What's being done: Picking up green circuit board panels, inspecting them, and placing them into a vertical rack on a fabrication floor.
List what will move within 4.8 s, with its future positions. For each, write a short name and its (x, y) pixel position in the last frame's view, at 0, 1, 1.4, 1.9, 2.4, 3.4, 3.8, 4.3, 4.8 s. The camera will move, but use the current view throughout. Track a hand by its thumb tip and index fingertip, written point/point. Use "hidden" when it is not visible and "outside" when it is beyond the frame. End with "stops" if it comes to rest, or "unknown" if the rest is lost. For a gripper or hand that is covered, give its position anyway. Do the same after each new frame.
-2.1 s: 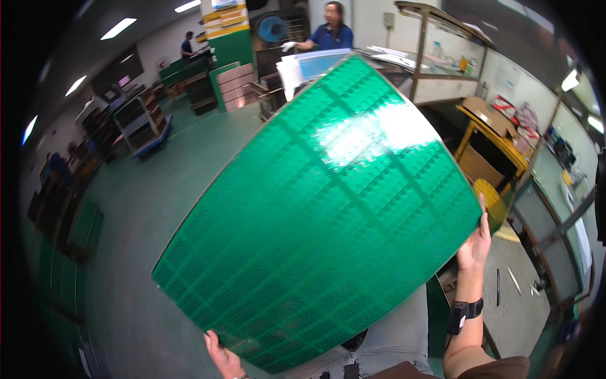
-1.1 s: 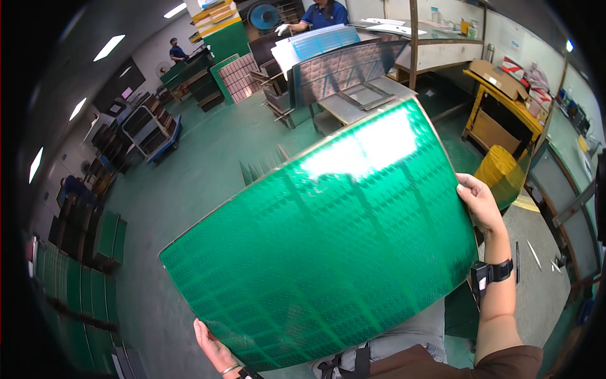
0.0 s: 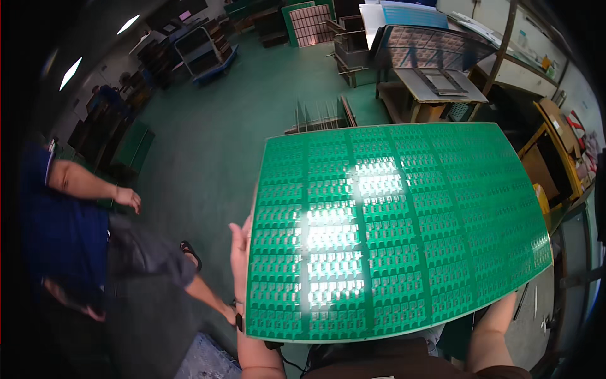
green circuit board panel: (393, 232) (385, 176) (392, 162) (428, 139) (408, 119) (414, 128) (285, 152) (293, 169) (301, 172)
left hand: (248, 221)/(266, 201) (273, 242)/(263, 218) (253, 245)/(244, 227) (296, 227)/(294, 217) (363, 256)/(368, 250) (360, 256)/(364, 251) (350, 261)/(353, 255) stops
right hand: (524, 204)/(519, 191) (506, 234)/(505, 220) (492, 241)/(494, 220) (446, 263)/(460, 223) (448, 187)/(451, 165) (524, 138)/(528, 118) (324, 157)/(325, 138) (318, 163)/(315, 141) (319, 153)/(316, 132)

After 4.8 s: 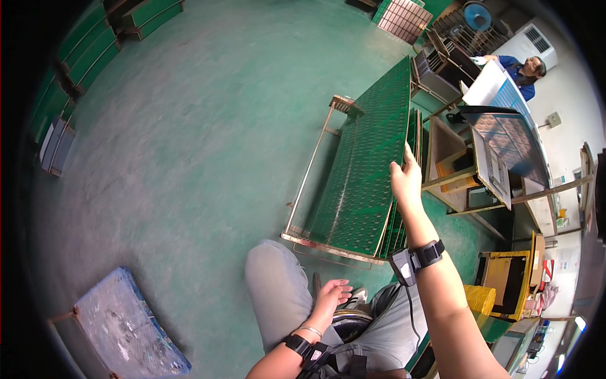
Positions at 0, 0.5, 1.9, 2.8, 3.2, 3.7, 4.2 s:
green circuit board panel: (420, 365) (420, 365) (471, 307) (520, 264) (456, 251) (434, 254) (420, 246)
left hand: (341, 287)/(346, 282) (331, 284)/(333, 278) (311, 279)/(314, 273) (325, 272)/(341, 265) (233, 265)/(241, 254) (200, 285)/(213, 273) (172, 283)/(182, 260)
right hand: (393, 164)/(405, 141) (338, 165)/(358, 147) (465, 319)/(463, 323) (512, 311)/(512, 294) (496, 304)/(496, 289) (506, 321)/(507, 301) (490, 306)/(490, 294)

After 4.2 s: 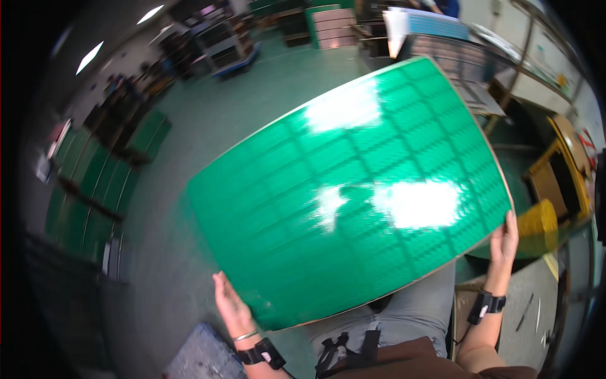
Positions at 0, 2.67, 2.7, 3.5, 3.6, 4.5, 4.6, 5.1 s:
green circuit board panel: (350, 194) (357, 222) (356, 221) (359, 193) (357, 189) (353, 179) (354, 181) (360, 192)
left hand: (213, 279)/(221, 271) (254, 248)/(253, 226) (254, 248)/(251, 226) (257, 274)/(242, 252) (255, 275)/(239, 255) (224, 288)/(215, 275) (221, 289)/(215, 277) (231, 302)/(220, 290)
right hand: (510, 213)/(505, 201) (518, 210)/(513, 200) (517, 210)/(512, 200) (508, 215)/(502, 204) (508, 216)/(502, 204) (480, 225)/(478, 199) (478, 226)/(475, 199) (469, 230)/(462, 203)

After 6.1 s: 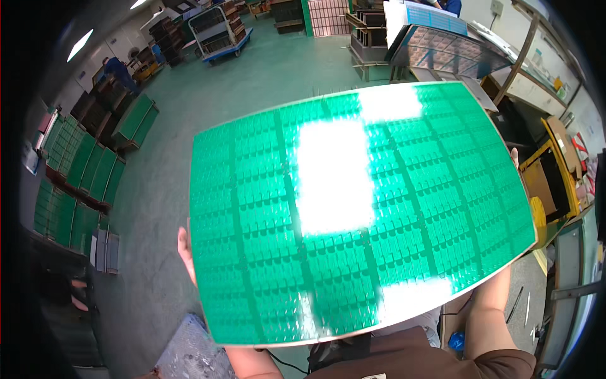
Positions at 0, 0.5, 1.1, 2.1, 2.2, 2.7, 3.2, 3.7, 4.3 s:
green circuit board panel: (360, 213) (380, 215) (376, 202) (367, 189) (363, 186) (361, 172) (326, 103) (311, 140) (314, 151)
left hand: (196, 240)/(199, 215) (256, 234)/(257, 211) (279, 240)/(271, 211) (273, 273)/(258, 240) (269, 274)/(254, 242) (250, 257)/(240, 240) (312, 229)/(313, 215) (278, 240)/(282, 226) (277, 237)/(284, 224)
right hand: (526, 130)/(521, 115) (523, 178)/(518, 167) (510, 212)/(502, 203) (497, 219)/(489, 207) (496, 218)/(488, 207) (499, 193)/(490, 179) (386, 160)/(386, 138) (327, 164)/(325, 147) (333, 162)/(330, 145)

